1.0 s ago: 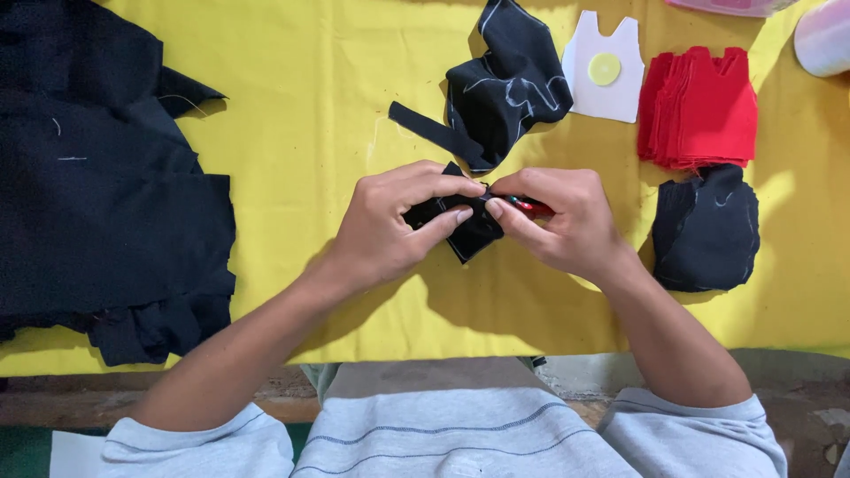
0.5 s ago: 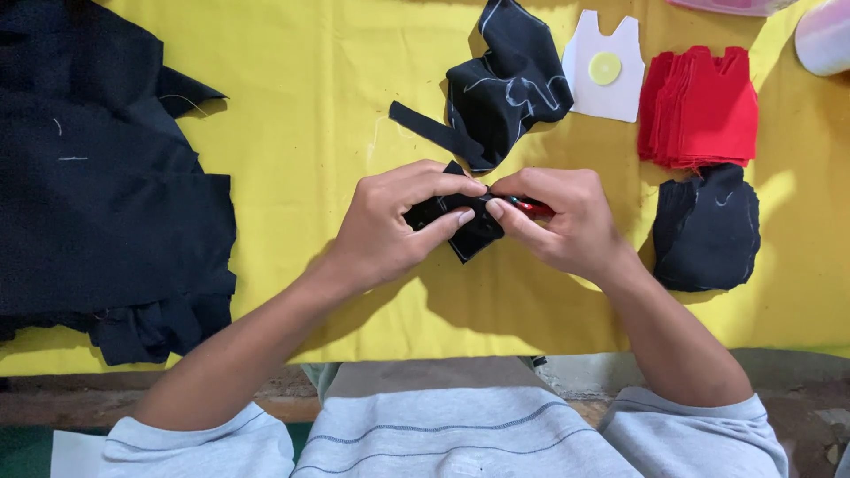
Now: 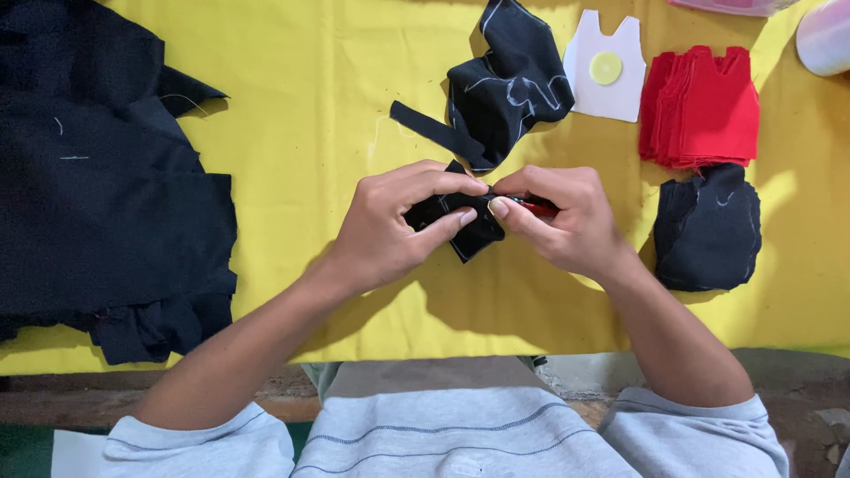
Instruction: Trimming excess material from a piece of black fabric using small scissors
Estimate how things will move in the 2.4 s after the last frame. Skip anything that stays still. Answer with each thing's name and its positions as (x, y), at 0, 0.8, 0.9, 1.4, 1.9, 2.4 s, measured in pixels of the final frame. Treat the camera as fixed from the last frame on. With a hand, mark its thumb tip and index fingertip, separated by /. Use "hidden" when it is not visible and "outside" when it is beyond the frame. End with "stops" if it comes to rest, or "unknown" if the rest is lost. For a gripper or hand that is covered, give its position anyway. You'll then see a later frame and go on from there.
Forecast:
left hand: (473, 211)/(484, 187) (475, 212)/(486, 187) (475, 212)/(487, 186) (473, 212)/(486, 188) (465, 198)/(480, 178) (456, 193)/(472, 183)

